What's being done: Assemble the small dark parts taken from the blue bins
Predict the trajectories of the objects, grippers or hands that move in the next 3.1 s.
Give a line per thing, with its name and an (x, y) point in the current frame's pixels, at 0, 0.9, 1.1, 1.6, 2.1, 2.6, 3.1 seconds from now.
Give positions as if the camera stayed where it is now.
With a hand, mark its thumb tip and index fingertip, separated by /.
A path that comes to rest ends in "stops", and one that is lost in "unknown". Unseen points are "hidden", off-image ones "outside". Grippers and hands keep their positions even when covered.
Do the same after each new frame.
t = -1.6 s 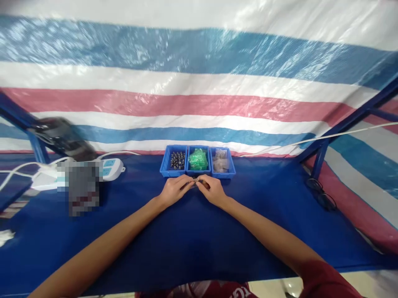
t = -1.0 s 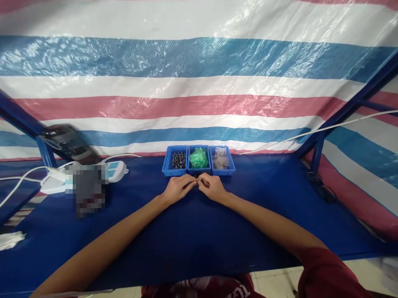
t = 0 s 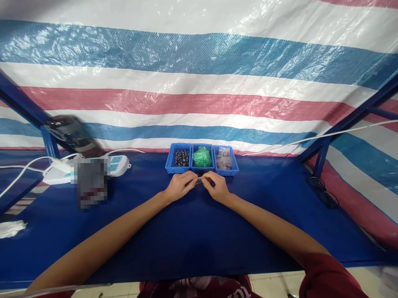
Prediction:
small clear plastic bag: (200, 179) (223, 152) hidden hidden hidden hidden hidden
left hand: (196, 181)/(199, 180) (191, 173)/(192, 173) (191, 173)/(192, 174) (191, 173)/(192, 174) stops
right hand: (204, 179)/(202, 180) (230, 154)/(226, 150) (210, 171)/(208, 174) (212, 174)/(212, 175) (212, 182)/(203, 173) (214, 179)/(215, 178) (211, 183)/(213, 183)

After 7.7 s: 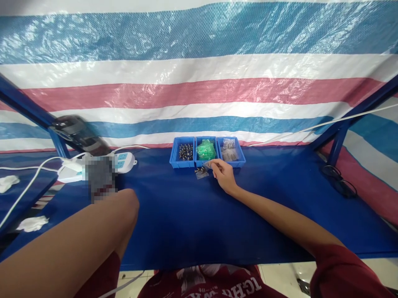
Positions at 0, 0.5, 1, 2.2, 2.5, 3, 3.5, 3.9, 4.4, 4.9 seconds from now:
small clear plastic bag: (208, 165) (209, 163) (208, 163) (205, 168) (204, 168) (205, 166) (205, 167) (206, 168) (209, 142) (228, 143)
right hand: (213, 163)/(209, 165) (213, 163)/(209, 165) (213, 163)/(210, 164) (207, 169)/(206, 170) (206, 171)/(204, 171) (208, 168)/(208, 171) (206, 170)/(208, 173) (206, 170)/(207, 174) (215, 141)/(214, 145) (231, 141)/(230, 139)

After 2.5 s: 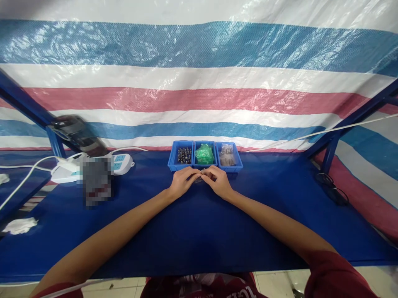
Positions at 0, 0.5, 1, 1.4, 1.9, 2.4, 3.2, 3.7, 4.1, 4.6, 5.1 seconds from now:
small clear plastic bag: (201, 173) (203, 171) (202, 172) (203, 174) (208, 147) (226, 150) hidden hidden hidden hidden hidden
left hand: (200, 176)/(201, 174) (201, 176)/(199, 179) (200, 174)/(201, 176) (201, 176)/(203, 175) (192, 170)/(194, 166) (192, 171)/(195, 168) (190, 170)/(193, 168) (190, 171)/(194, 170) (191, 170)/(194, 168) (193, 171)/(196, 168) (194, 171)/(197, 169)
right hand: (203, 176)/(202, 176) (206, 173)/(206, 176) (204, 175)/(205, 179) (204, 175)/(205, 179) (214, 146)/(213, 151) (229, 147)/(228, 145) (202, 178)/(202, 174) (200, 179)/(199, 175) (199, 176)/(199, 174) (206, 173)/(208, 177) (206, 172)/(204, 177)

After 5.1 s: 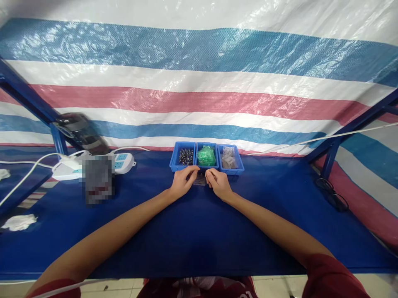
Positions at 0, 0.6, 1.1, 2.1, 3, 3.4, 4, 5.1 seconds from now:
left hand: (196, 172)/(199, 170) (196, 172)/(199, 170) (196, 173)/(199, 170) (204, 180)/(202, 171) (203, 178)/(204, 174) (199, 173)/(201, 168) (199, 173)/(198, 180) (200, 174)/(200, 176)
right hand: (208, 173)/(206, 179) (203, 177)/(205, 174) (201, 178)/(207, 178) (208, 173)/(208, 183) (207, 174)/(208, 184) (207, 174)/(207, 179) (207, 174)/(206, 179) (205, 178)/(203, 176)

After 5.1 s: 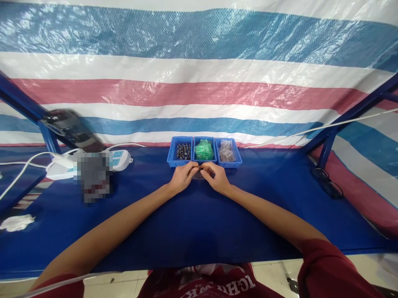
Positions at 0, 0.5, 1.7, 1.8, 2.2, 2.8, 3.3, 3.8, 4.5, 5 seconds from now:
left hand: (197, 168)/(198, 170) (198, 169)/(197, 167) (198, 170)/(199, 170) (197, 169)/(198, 169) (198, 168)/(199, 168) (198, 169)/(197, 175) (198, 169)/(194, 177) (198, 170)/(196, 176) (199, 170)/(200, 172) (199, 170)/(200, 172)

